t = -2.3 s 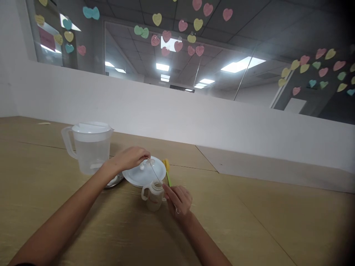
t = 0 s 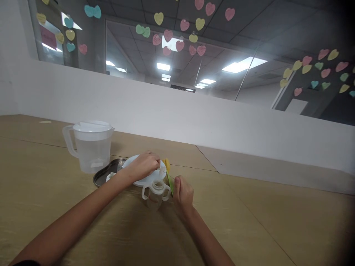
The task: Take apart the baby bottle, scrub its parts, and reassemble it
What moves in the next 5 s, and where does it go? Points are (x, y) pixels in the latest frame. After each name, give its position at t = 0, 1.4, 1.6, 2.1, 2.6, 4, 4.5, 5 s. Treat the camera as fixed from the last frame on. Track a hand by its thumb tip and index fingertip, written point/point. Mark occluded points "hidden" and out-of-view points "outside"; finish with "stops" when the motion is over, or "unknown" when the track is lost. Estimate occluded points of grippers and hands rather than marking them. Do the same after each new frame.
clear bottle straw with disc and weight: (161, 171) (139, 150) (140, 159) (146, 172) (155, 175) (161, 183) (158, 185) (158, 185)
thin wire straw brush: (171, 179) hidden (160, 173) (161, 173) (164, 175) hidden (157, 174) (147, 171)
white bottle collar with nipple: (110, 177) (110, 177) (110, 177) (110, 177) (110, 177) (110, 177) (110, 177) (138, 183)
left hand: (158, 166)/(156, 170) (138, 147)/(138, 148) (140, 153)/(141, 155) (145, 168)/(147, 171) (151, 172)/(151, 177) (159, 179)/(166, 181) (116, 172)/(117, 169) unknown
right hand: (177, 179)/(174, 187) (179, 173)/(179, 184) (174, 173)/(174, 185) (173, 173)/(175, 184) (169, 174)/(169, 182) (169, 175)/(168, 184) (171, 174)/(167, 176) (183, 172)/(176, 178)

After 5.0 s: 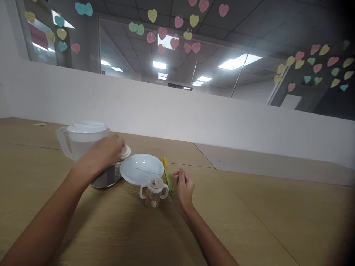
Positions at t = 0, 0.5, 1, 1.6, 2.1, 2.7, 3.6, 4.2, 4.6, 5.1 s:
white bottle collar with nipple: (135, 183) (181, 193) (176, 181) (160, 178) (156, 181) stops
right hand: (181, 170)/(174, 176) (172, 195)/(182, 180) (167, 185)/(174, 174) (159, 185)/(165, 175) (156, 187)/(159, 177) (160, 186)/(159, 177) (159, 191)/(159, 184) (161, 184)/(162, 179) (158, 194)/(156, 193) (159, 184)/(165, 172)

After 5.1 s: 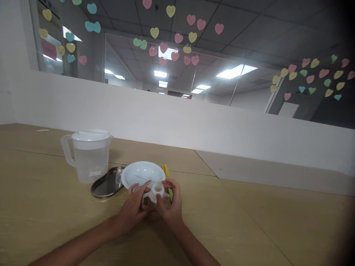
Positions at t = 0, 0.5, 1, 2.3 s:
clear dome bottle cap: (119, 177) (119, 177) (119, 177) (126, 163)
left hand: (153, 206)/(152, 185) (152, 206)/(154, 188) (153, 206)/(153, 184) (123, 170)/(119, 157)
right hand: (160, 193)/(166, 181) (158, 194)/(164, 181) (155, 193)/(161, 181) (153, 195)/(158, 185)

